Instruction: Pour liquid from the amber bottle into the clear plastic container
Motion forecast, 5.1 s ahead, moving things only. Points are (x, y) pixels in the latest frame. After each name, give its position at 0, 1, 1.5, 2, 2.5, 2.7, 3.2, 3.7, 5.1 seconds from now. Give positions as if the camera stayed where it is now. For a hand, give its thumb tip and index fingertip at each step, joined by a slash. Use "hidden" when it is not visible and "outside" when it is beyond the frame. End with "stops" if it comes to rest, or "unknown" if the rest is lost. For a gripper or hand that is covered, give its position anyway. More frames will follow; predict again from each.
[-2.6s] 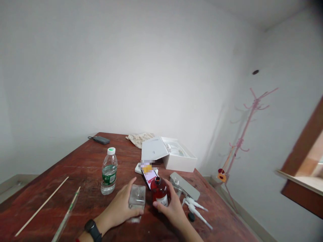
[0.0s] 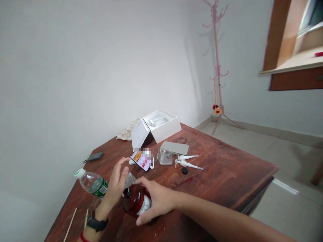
amber bottle with white label: (137, 200) (138, 190) (156, 156) (159, 158) (159, 161) (159, 161) (160, 160) (158, 161) (162, 174)
clear square plastic container: (165, 156) (157, 155) (134, 170) (143, 195) (147, 201) (145, 197) (144, 193) (144, 192) (144, 195)
left hand: (126, 167)/(129, 160) (157, 159)/(155, 147) (135, 169)/(132, 159) (148, 206)/(141, 186) (153, 208)/(148, 186) (150, 203)/(145, 182) (152, 200)/(144, 182) (150, 198)/(143, 178) (155, 203)/(141, 176)
right hand: (137, 233)/(132, 189) (136, 223)/(134, 176) (150, 163)/(159, 146) (152, 162)/(159, 149) (153, 164)/(158, 154) (153, 164)/(158, 152) (153, 164)/(158, 151) (152, 165)/(156, 151) (168, 179)/(152, 166)

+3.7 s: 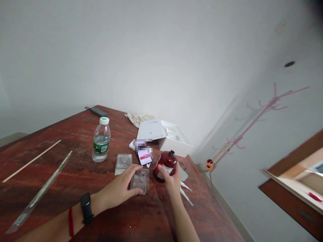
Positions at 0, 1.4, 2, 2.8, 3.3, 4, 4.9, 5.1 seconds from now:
amber bottle with white label: (166, 167) (162, 179) (162, 178) (164, 176) stops
left hand: (140, 190)/(144, 168) (141, 197)/(143, 165) (142, 198)/(145, 169) (142, 199)/(145, 172) (143, 201)/(146, 175) (143, 201)/(146, 177) (143, 200)/(146, 172) (143, 199)/(146, 172)
right hand: (160, 165)/(168, 157) (162, 187)/(160, 167) (165, 186)/(159, 167) (170, 183)/(158, 168) stops

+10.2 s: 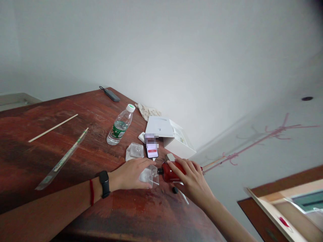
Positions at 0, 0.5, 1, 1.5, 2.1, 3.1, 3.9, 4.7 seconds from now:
amber bottle with white label: (174, 171) (174, 171) (174, 170) (174, 170) (174, 169) (174, 168) (174, 167) (168, 176)
right hand: (174, 178)/(168, 163) (174, 176)/(167, 163) (176, 174)/(167, 162) (177, 172)/(166, 162) (178, 172)/(165, 163) (178, 170)/(164, 163) (179, 171)/(164, 164) (169, 186)/(169, 166)

